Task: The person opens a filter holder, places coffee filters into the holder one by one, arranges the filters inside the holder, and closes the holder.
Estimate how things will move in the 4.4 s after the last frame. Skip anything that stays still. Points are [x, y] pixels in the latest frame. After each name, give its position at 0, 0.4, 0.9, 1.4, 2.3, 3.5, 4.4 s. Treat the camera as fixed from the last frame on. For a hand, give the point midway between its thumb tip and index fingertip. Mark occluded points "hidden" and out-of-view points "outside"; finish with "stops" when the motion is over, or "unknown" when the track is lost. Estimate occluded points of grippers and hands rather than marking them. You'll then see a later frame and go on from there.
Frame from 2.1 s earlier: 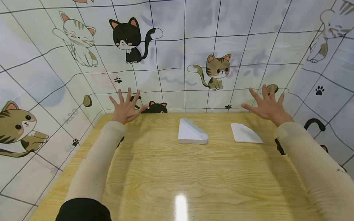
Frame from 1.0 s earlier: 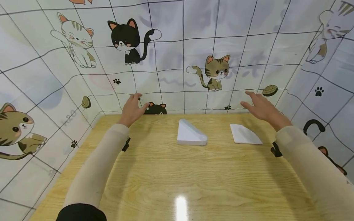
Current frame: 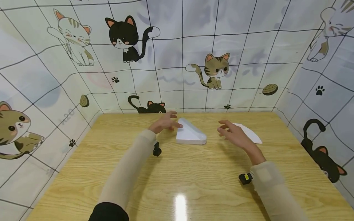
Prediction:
left hand: [181, 119] [184, 121] [186, 124] [186, 122] [185, 121] [186, 134] [186, 136]
right hand: [220, 125] [214, 132] [213, 135] [214, 135] [214, 134] [201, 127] [187, 129]

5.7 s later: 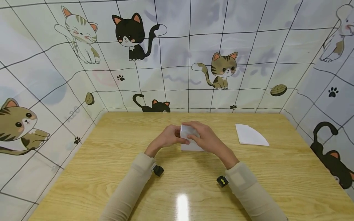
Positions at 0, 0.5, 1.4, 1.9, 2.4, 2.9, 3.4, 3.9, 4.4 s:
right hand: [187, 131] [188, 130] [196, 126] [199, 125] [201, 124] [204, 124] [209, 123] [216, 124] [221, 125]

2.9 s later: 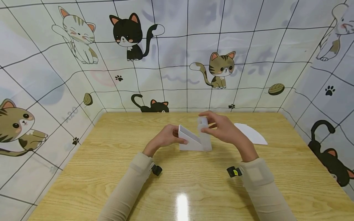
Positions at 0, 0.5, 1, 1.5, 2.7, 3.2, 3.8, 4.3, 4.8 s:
right hand: [202, 123] [207, 123] [214, 123] [219, 124] [230, 130] [231, 131] [241, 122] [255, 128] [259, 132]

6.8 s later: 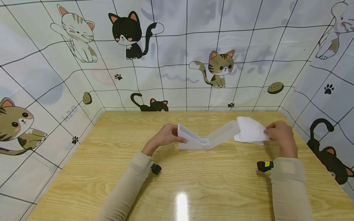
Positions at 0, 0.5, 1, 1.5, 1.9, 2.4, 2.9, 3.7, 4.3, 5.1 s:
white paper coffee filter: [251, 130] [252, 121] [251, 113] [246, 109] [242, 108] [238, 109] [231, 110] [224, 112] [215, 116] [203, 122]
right hand: [269, 130] [270, 123] [270, 115] [267, 110] [261, 109] [257, 109] [251, 109] [243, 111] [234, 114] [222, 120]

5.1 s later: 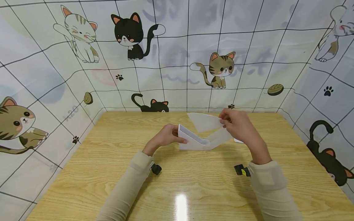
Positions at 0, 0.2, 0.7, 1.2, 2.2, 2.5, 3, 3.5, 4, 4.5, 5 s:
white paper coffee filter: [204, 122] [202, 124] [196, 128] [194, 131] [192, 134] [192, 134] [191, 134] stops
right hand: [222, 121] [220, 122] [215, 126] [211, 129] [208, 133] [208, 135] [205, 136] [205, 137] [204, 139] stops

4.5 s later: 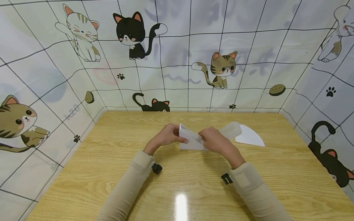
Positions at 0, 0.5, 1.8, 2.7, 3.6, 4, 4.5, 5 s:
right hand: [205, 141] [203, 141] [202, 143] [201, 144] [202, 137] [208, 129] [221, 118] [233, 112]

